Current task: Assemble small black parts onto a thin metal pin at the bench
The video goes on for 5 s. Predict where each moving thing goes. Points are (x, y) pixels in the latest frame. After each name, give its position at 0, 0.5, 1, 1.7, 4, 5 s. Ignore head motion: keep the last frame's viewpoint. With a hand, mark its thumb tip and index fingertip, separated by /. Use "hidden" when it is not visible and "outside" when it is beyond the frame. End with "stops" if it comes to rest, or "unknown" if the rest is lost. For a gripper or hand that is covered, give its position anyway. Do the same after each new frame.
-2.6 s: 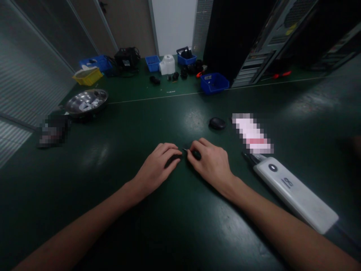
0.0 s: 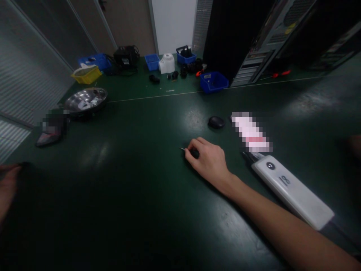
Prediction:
black-handled tool with thin metal pin: (191, 151) (191, 152) (189, 154) (186, 159) (192, 151) (191, 151)
small black part: hidden (163, 152) (174, 153) (172, 156) hidden hidden
right hand: (188, 150)/(190, 152) (188, 150)/(191, 152) (185, 152)/(187, 153) (182, 158)/(184, 158) (188, 149)/(191, 151) (188, 149)/(191, 151)

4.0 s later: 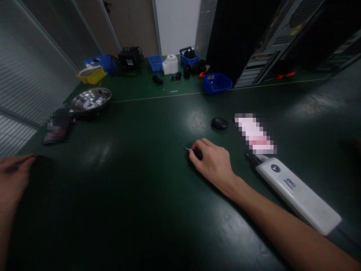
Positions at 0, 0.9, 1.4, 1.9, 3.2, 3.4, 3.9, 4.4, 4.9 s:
black-handled tool with thin metal pin: (195, 152) (194, 152) (194, 152) (195, 153) (190, 157) (190, 158) (190, 158) (194, 153) (196, 150)
small black part: hidden hidden hidden (85, 144) (178, 155) (178, 156) (180, 158) hidden hidden
right hand: (191, 150)/(194, 152) (191, 150)/(194, 152) (192, 151)/(194, 152) (192, 151)/(194, 152) (186, 155)/(187, 156) (185, 156)/(186, 157) (185, 157)/(185, 157) (190, 151)/(193, 152) (193, 148)/(196, 150)

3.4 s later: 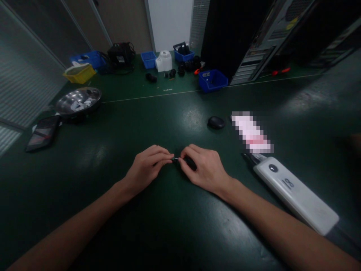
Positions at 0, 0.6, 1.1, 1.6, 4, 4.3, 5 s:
black-handled tool with thin metal pin: (186, 161) (186, 161) (191, 155) (193, 152) (192, 154) (193, 154) (190, 157)
small black part: (173, 160) (175, 162) hidden hidden hidden (70, 150) (174, 153)
left hand: (169, 162)/(175, 158) (169, 165)/(178, 158) (167, 163)/(182, 151) (174, 163)/(184, 156) unknown
right hand: (181, 160)/(182, 160) (181, 160)/(181, 160) (186, 154)/(189, 155) (189, 150)/(192, 152) (188, 152)/(191, 153) (188, 151)/(191, 153) (185, 155)/(188, 155)

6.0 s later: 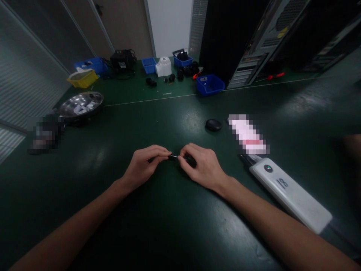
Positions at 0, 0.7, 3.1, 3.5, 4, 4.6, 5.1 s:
black-handled tool with thin metal pin: (186, 160) (185, 161) hidden (169, 216) (189, 153) (187, 155) (187, 160)
small black part: (171, 157) (174, 161) hidden outside (70, 163) (109, 154) (171, 161)

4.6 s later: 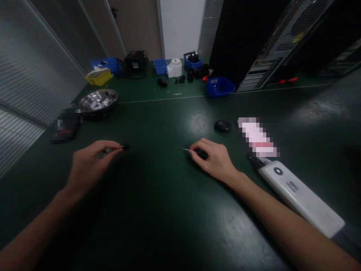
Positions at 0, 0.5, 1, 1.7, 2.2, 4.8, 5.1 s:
black-handled tool with thin metal pin: (197, 152) (197, 158) (196, 160) (198, 159) (200, 154) stops
small black part: (125, 147) (181, 157) (183, 159) (186, 159) (187, 154) hidden (93, 134)
left hand: (120, 153)/(120, 148) (177, 161)/(181, 158) (176, 163)/(183, 158) (176, 164)/(188, 154) (176, 164)/(187, 151) unknown
right hand: (193, 152)/(191, 151) (192, 158)/(193, 158) (191, 160)/(191, 160) (191, 158)/(192, 160) (196, 153)/(198, 154) stops

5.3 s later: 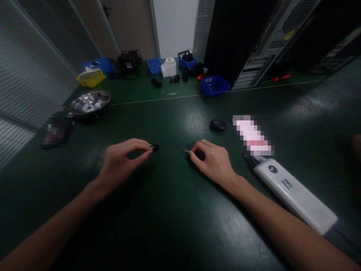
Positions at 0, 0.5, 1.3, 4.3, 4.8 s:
black-handled tool with thin metal pin: (196, 154) (194, 157) (191, 162) (196, 154) (197, 154)
small black part: (155, 148) (179, 156) (179, 161) hidden hidden
left hand: (151, 154)/(152, 148) (172, 161)/(177, 156) (171, 165)/(179, 159) unknown
right hand: (192, 152)/(194, 155) (190, 155)/(192, 157) (186, 161)/(186, 161) (192, 152)/(195, 154) (192, 153)/(194, 154)

